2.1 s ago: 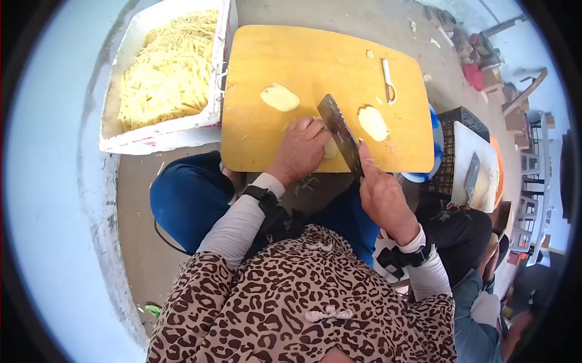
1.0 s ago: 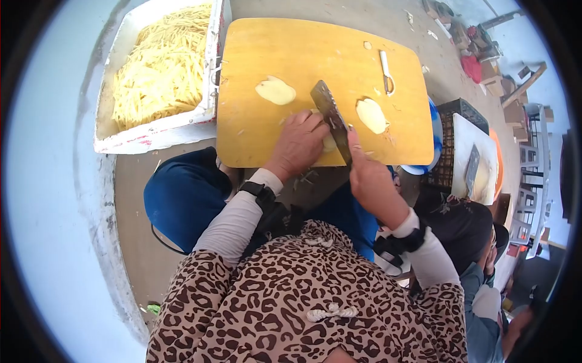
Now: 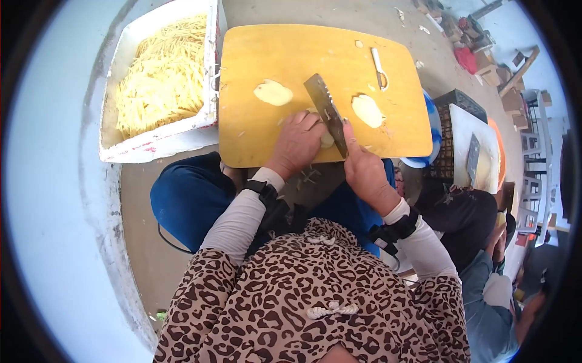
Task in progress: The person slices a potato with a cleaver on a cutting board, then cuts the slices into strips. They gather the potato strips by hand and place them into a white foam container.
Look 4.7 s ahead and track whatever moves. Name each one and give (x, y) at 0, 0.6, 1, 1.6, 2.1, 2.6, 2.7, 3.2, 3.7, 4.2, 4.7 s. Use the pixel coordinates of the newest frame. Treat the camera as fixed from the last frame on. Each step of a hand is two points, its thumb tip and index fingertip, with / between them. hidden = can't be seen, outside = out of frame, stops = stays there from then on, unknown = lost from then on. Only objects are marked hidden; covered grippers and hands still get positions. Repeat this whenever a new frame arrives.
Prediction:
right hand: (349, 160)/(349, 123) (352, 160)/(345, 123) (357, 151)/(358, 116) (343, 157)/(343, 122) (353, 158)/(346, 122) (350, 148)/(355, 114) (354, 154)/(355, 118) (339, 156)/(338, 120) (351, 157)/(345, 122) (347, 149)/(351, 115) (344, 159)/(342, 122)

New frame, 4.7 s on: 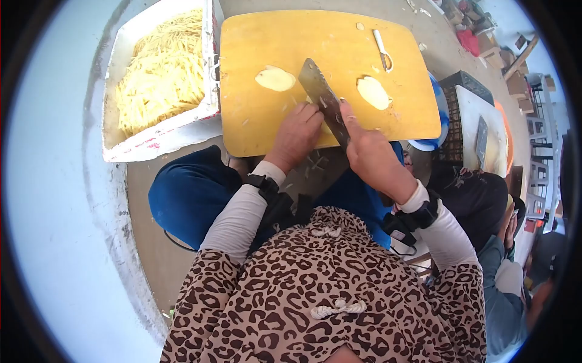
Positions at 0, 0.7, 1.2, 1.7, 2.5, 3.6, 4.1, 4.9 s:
steel cleaver: (324, 98) (323, 100) (325, 93) (323, 99) (322, 98) (336, 84) (337, 99) (323, 101)
potato slices cut into strips: (324, 127) (323, 128) (321, 123) (320, 128) (318, 126) (316, 113) (318, 118) (315, 123)
left hand: (319, 125)/(321, 118) (316, 127)/(320, 117) (316, 126)/(320, 119) (315, 127)/(318, 120) (312, 124)/(316, 118) (299, 107)/(302, 102) (307, 115)/(309, 112) (311, 120)/(313, 117)
right hand: (353, 142)/(348, 104) (355, 143)/(350, 106) (347, 134)/(348, 97) (351, 139)/(347, 101) (348, 143)/(346, 104) (353, 125)/(362, 87) (358, 136)/(369, 98) (344, 148)/(347, 110)

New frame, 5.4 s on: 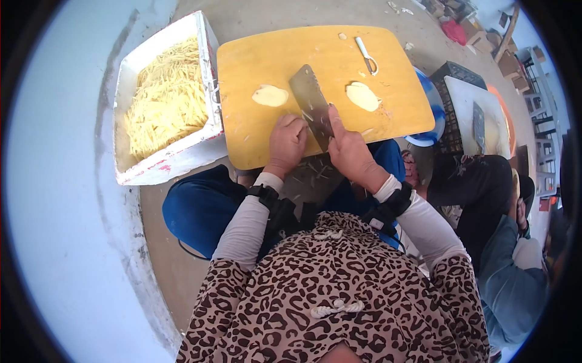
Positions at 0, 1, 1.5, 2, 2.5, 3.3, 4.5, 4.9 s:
steel cleaver: (312, 104) (305, 107) (308, 110) (321, 107) (354, 111) (376, 134) (341, 123) (339, 124)
potato slices cut into strips: (308, 130) hidden hidden (287, 122) (142, 106) hidden hidden hidden
bunch of potato strips: hidden hidden hidden hidden (317, 115) (317, 115) (312, 109) (306, 106)
left hand: (303, 129)/(305, 125) (278, 89)/(308, 88) (297, 98)/(315, 97) (287, 104)/(294, 97) (139, 84)/(140, 72) (307, 109)/(298, 113) (317, 109)/(317, 103) (313, 109)/(311, 99)
right hand: (333, 143)/(334, 109) (328, 133)/(326, 103) (332, 137)/(325, 109) (345, 134)/(337, 112) (372, 139)/(367, 115) (391, 164)/(391, 136) (360, 168)/(364, 132) (364, 171)/(366, 134)

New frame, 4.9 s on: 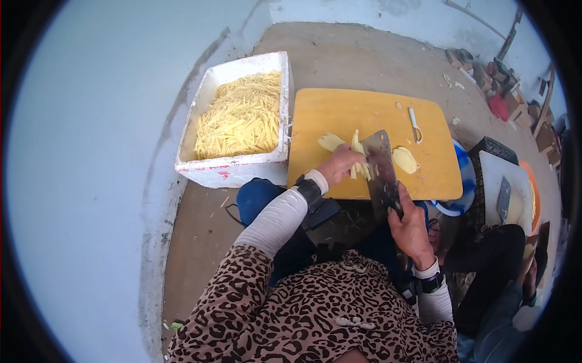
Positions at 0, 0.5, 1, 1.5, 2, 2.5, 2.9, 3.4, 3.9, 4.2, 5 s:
steel cleaver: (382, 172) (384, 162) (388, 178) (390, 177) (388, 175) (386, 175) (373, 171) (373, 170) (372, 167) (367, 168) (364, 166)
bunch of potato strips: (359, 157) (311, 113) (237, 110) hidden hidden hidden hidden hidden hidden hidden hidden
stack of potato slices: (331, 142) (331, 142) (331, 142) (331, 142) (337, 148) (355, 169) stops
left hand: (364, 159)/(364, 152) (311, 108)/(311, 104) (232, 94)/(233, 96) (348, 138)/(346, 133) (336, 151)/(339, 141) (346, 174)/(354, 156) (342, 181)/(345, 169) (348, 184)/(351, 172) (351, 182)/(356, 174) (353, 183)/(358, 175) (357, 185)/(359, 177)
right hand: (393, 212)/(400, 183) (396, 201)/(405, 169) (397, 209)/(403, 184) (396, 210)/(404, 188) (395, 212)/(404, 188) (394, 212)/(402, 187) (386, 208)/(390, 181) (385, 206)/(390, 175) (388, 203)/(391, 174) (383, 206)/(385, 177) (384, 203)/(384, 174)

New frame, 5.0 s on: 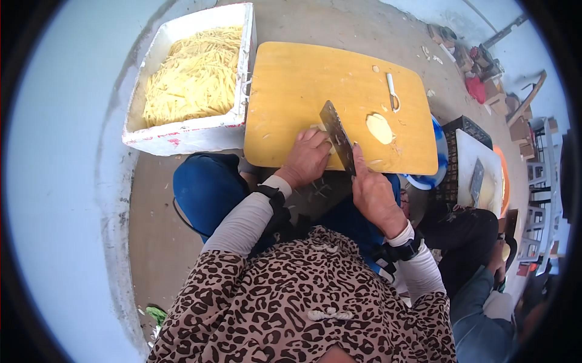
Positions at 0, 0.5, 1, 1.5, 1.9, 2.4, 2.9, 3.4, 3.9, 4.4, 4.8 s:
steel cleaver: (337, 135) (337, 133) (339, 125) (337, 132) (336, 124) (331, 128) (334, 127) (323, 119) (330, 130) (335, 121) (328, 128)
right hand: (359, 179)/(361, 147) (362, 177)/(359, 144) (356, 168)/(359, 136) (361, 175)/(357, 142) (352, 165)/(355, 133) (351, 175)/(348, 141) (356, 170)/(356, 136) (343, 164)/(343, 131) (351, 173)/(350, 139) (350, 163)/(354, 130) (347, 170)/(346, 137)

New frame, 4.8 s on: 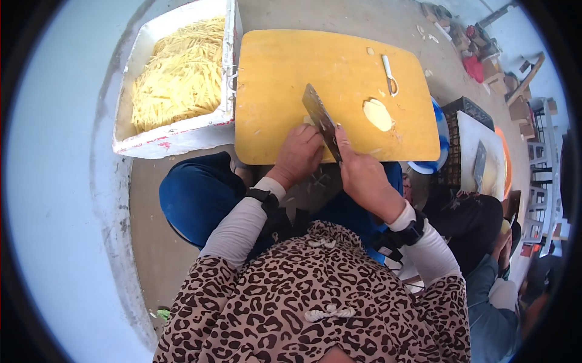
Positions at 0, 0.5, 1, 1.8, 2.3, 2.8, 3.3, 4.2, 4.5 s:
steel cleaver: (322, 120) (326, 116) (310, 108) (315, 110) (319, 121) (325, 113) (308, 111) (312, 111) (324, 113)
stack of potato slices: (314, 128) (316, 130) (311, 127) (312, 127) (313, 132) (316, 135) (321, 136) (317, 141) (309, 135)
left hand: (320, 148)/(323, 138) (318, 148)/(321, 137) (319, 148)/(320, 139) (317, 147)/(319, 140) (314, 147)/(318, 138) (314, 147)/(316, 139) (313, 146)/(317, 139) (312, 145)/(314, 140) (300, 138)/(302, 133)
right hand: (345, 164)/(342, 129) (350, 159)/(349, 124) (337, 159)/(334, 123) (338, 157)/(337, 122) (344, 167)/(340, 129) (344, 157)/(345, 121) (334, 160)/(331, 125) (335, 157)/(334, 121) (342, 154)/(344, 119)

